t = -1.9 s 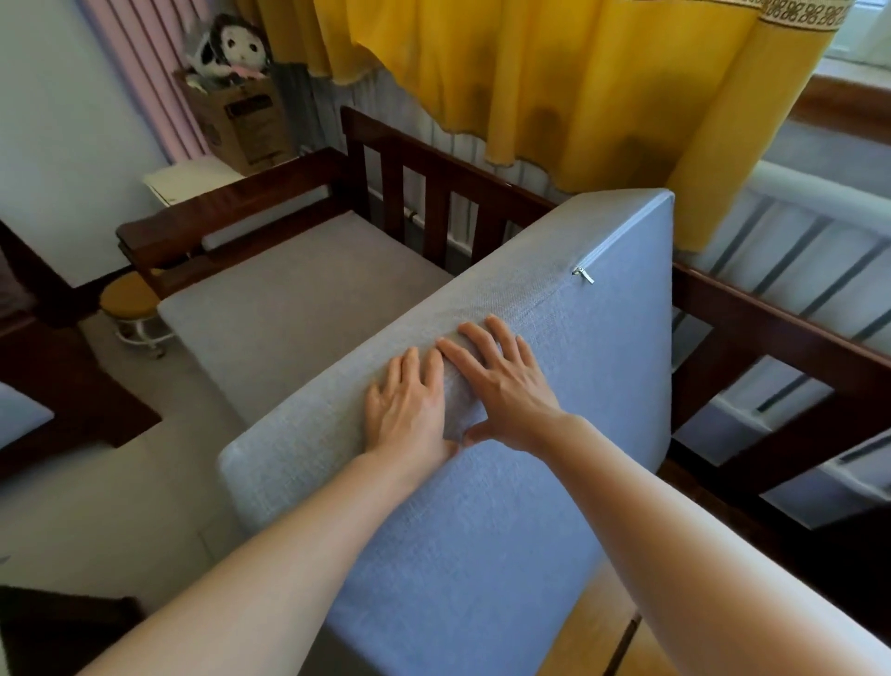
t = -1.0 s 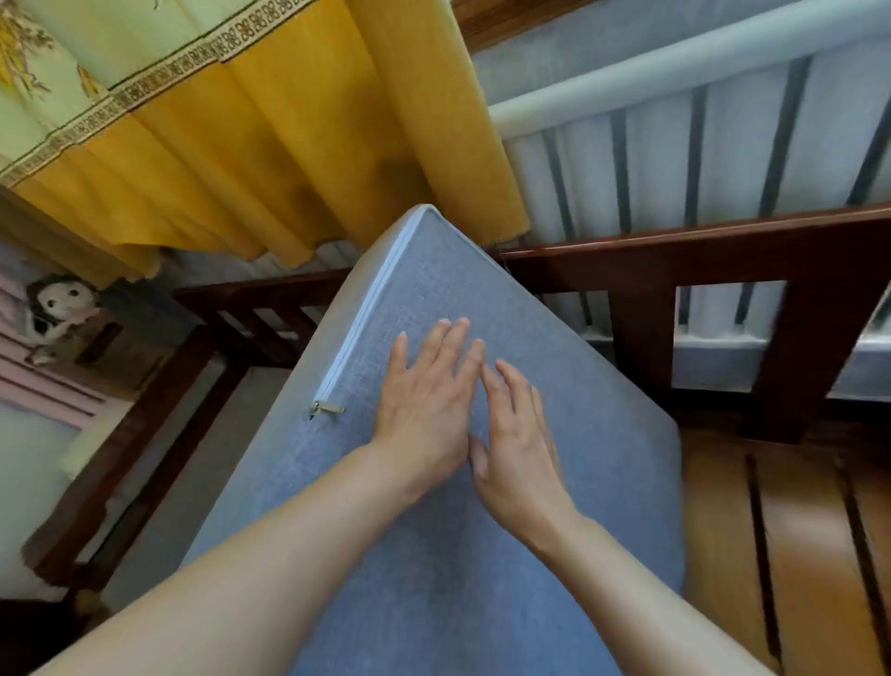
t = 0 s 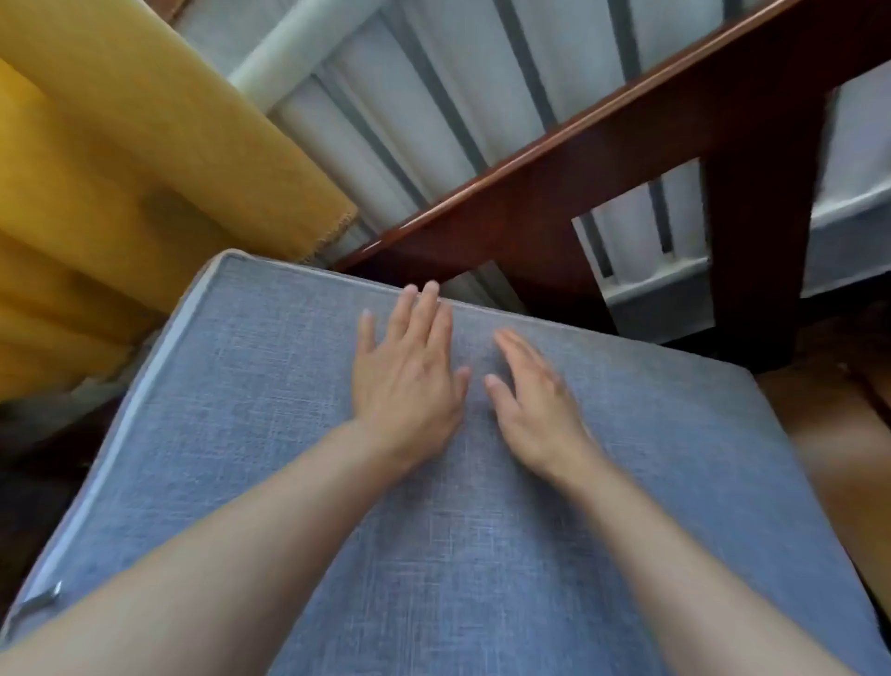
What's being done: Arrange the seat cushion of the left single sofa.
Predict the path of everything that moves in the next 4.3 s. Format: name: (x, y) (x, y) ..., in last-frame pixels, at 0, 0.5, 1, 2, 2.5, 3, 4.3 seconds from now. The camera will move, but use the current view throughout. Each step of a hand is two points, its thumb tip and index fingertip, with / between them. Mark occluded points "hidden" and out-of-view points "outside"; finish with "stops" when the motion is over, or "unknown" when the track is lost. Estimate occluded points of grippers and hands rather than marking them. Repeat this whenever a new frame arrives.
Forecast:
left hand: (472, 347)/(448, 275) (708, 346)/(696, 273) (726, 497)/(699, 436) outside/(382, 562) outside unknown
right hand: (483, 359)/(498, 314) (750, 335)/(770, 293) (762, 509)/(762, 463) (575, 609)/(597, 502) outside/(208, 650) unknown

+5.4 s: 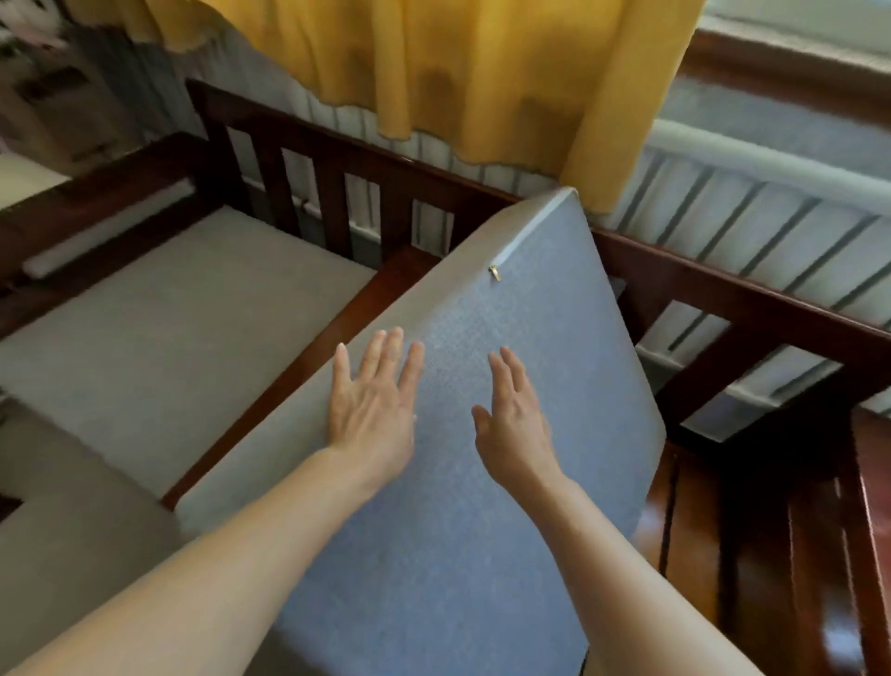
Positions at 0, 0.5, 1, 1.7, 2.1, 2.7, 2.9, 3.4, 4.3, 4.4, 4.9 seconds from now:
blue-gray fabric seat cushion: (459, 467) (473, 445) (486, 446) (529, 472) (564, 494) (626, 538) (649, 554) (700, 578) (736, 594) (753, 599) (777, 598)
left hand: (416, 395)/(415, 321) (401, 386)/(365, 360) (403, 386)/(364, 367) (513, 432)/(471, 402) (618, 507)/(572, 472) (820, 650)/(787, 607) outside/(855, 663) outside outside outside outside
right hand: (477, 402)/(494, 346) (414, 393)/(377, 331) (420, 398)/(390, 342) (533, 446)/(502, 378) (626, 514)/(594, 434) (818, 614)/(803, 556) outside/(875, 602) outside outside outside outside

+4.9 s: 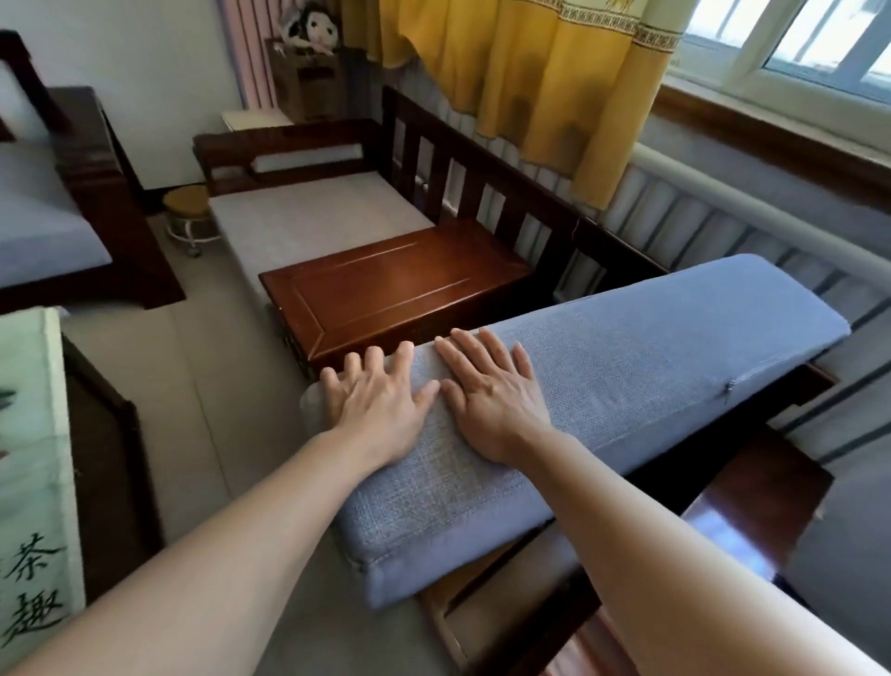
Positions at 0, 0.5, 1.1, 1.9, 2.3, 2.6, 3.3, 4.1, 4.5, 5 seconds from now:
blue-gray fabric seat cushion: (557, 425) (590, 443) (602, 475) (603, 508) (555, 495) (557, 493) (557, 490) (566, 519) stops
left hand: (435, 372)/(407, 334) (503, 496)/(459, 414) outside/(529, 553) outside outside outside/(544, 666) outside/(534, 639) (322, 486)/(318, 446) (345, 420)/(339, 403) (379, 416)/(380, 402)
right hand: (440, 374)/(438, 329) (516, 593)/(501, 449) outside/(600, 643) outside/(609, 636) outside/(570, 653) outside/(559, 646) outside/(549, 631) (368, 486)/(366, 440) (381, 426)/(376, 400) (404, 406)/(400, 389)

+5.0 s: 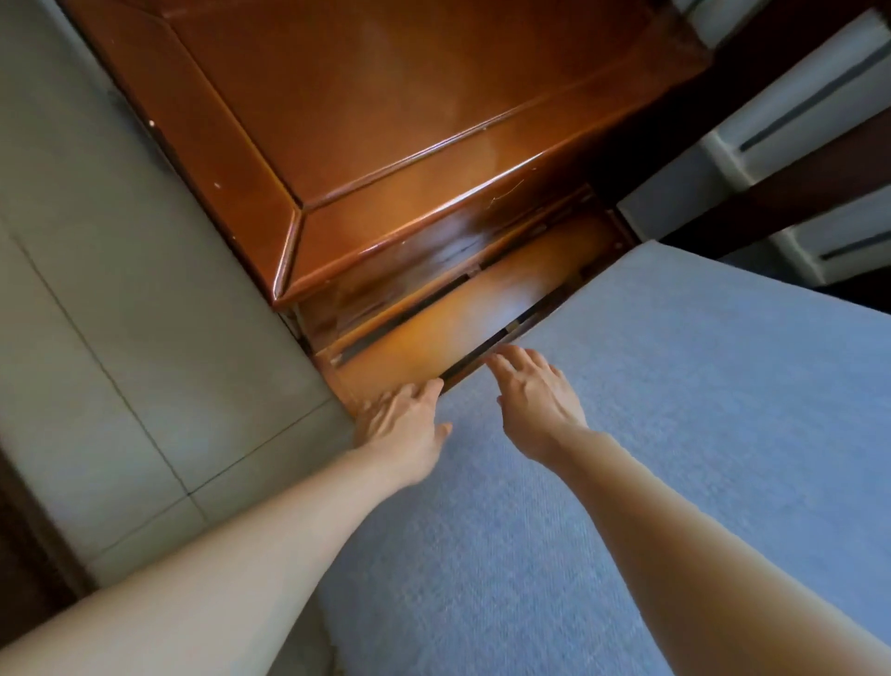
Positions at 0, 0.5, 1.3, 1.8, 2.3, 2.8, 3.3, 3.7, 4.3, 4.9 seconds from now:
blue-gray fabric seat cushion: (668, 509) (668, 509) (647, 475) (652, 469) (637, 481) (591, 454) (608, 454) (637, 464) (655, 476) (603, 469)
left hand: (451, 413)/(439, 369) (427, 408)/(425, 407) (401, 422)/(414, 415) (415, 425)/(418, 411) (414, 416)/(418, 401) (379, 360)/(372, 346) (426, 413)/(412, 364) (514, 564)/(488, 485) outside outside
right hand: (499, 389)/(481, 344) (453, 386)/(437, 375) (446, 389)/(430, 384) (444, 400)/(430, 390) (441, 390)/(430, 384) (408, 338)/(400, 332) (424, 407)/(410, 360) (513, 535)/(501, 464) outside outside

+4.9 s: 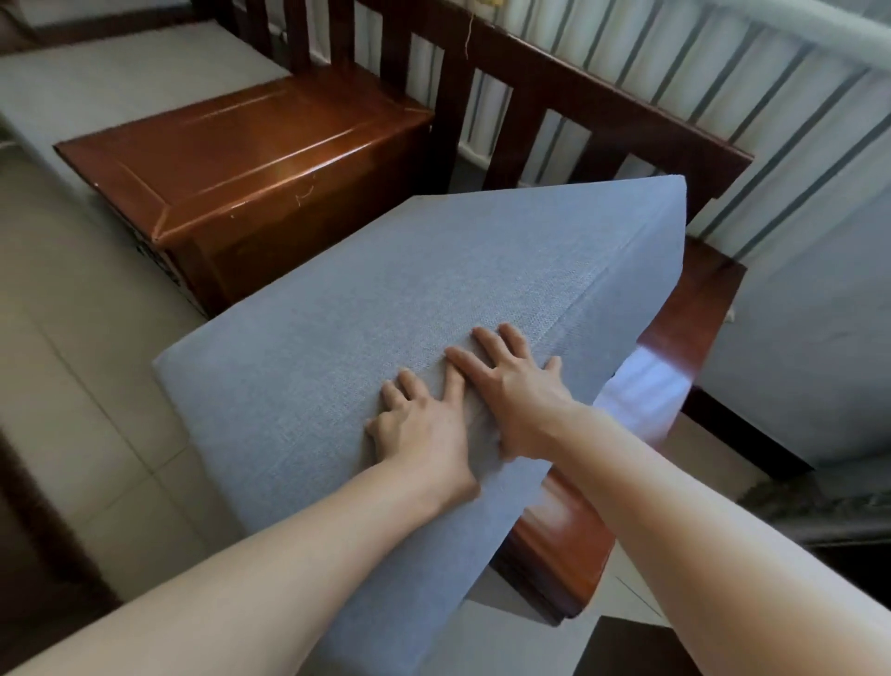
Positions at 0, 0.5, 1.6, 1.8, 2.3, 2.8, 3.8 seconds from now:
blue-gray fabric seat cushion: (439, 362) (440, 355) (489, 344) (489, 344) (489, 344) (489, 344) (463, 344)
left hand: (478, 479)/(448, 353) (482, 448)/(456, 334) (322, 401)/(318, 360) (204, 431)/(228, 361) (104, 395)/(100, 364) (159, 361)/(156, 352) (150, 344)/(139, 348)
right hand: (500, 445)/(452, 347) (497, 445)/(463, 330) (351, 382)/(348, 345) (239, 392)/(267, 350) (139, 406)/(151, 368) (166, 385)/(166, 339) (153, 368)/(144, 325)

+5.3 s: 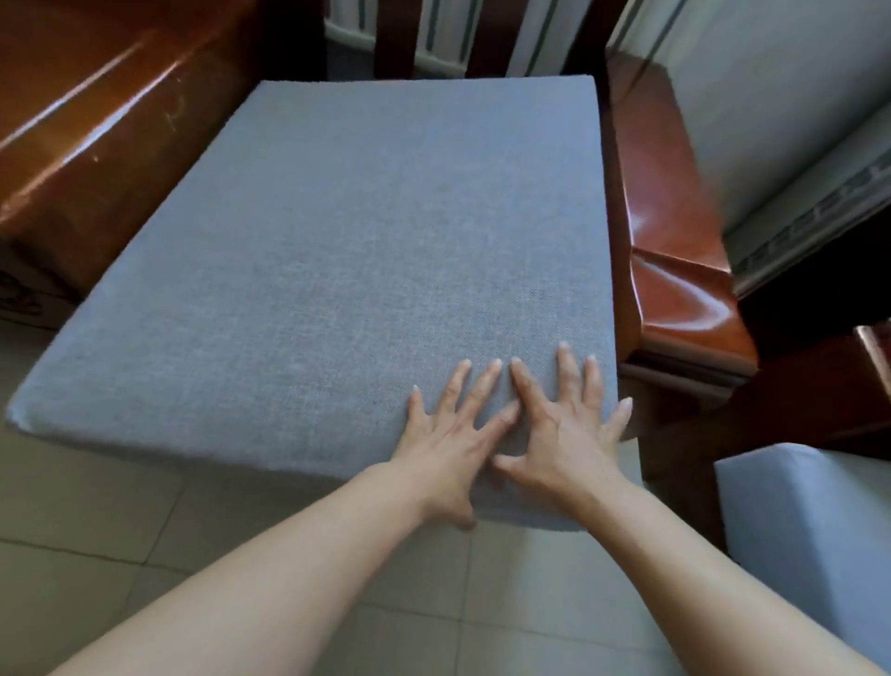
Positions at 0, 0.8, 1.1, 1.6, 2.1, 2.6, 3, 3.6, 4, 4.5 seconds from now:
blue-gray fabric seat cushion: (383, 265) (382, 253) (386, 251) (388, 253) (378, 270) (376, 288) (363, 292) (365, 277) (370, 252) (379, 224)
left hand: (466, 513)/(521, 388) (517, 484)/(572, 378) (514, 478)/(565, 379) (460, 477)/(503, 377) (434, 473)/(473, 384) (403, 468)/(445, 396) (341, 469)/(379, 390) (295, 388)/(342, 343) (309, 347)/(354, 303) (326, 363)/(356, 284)
right hand: (481, 453)/(511, 351) (531, 478)/(541, 348) (530, 472)/(541, 349) (538, 474)/(537, 380) (530, 478)/(534, 390) (494, 477)/(497, 402) (433, 486)/(424, 403) (386, 430)/(373, 350) (399, 357)/(377, 313) (372, 369)/(391, 294)

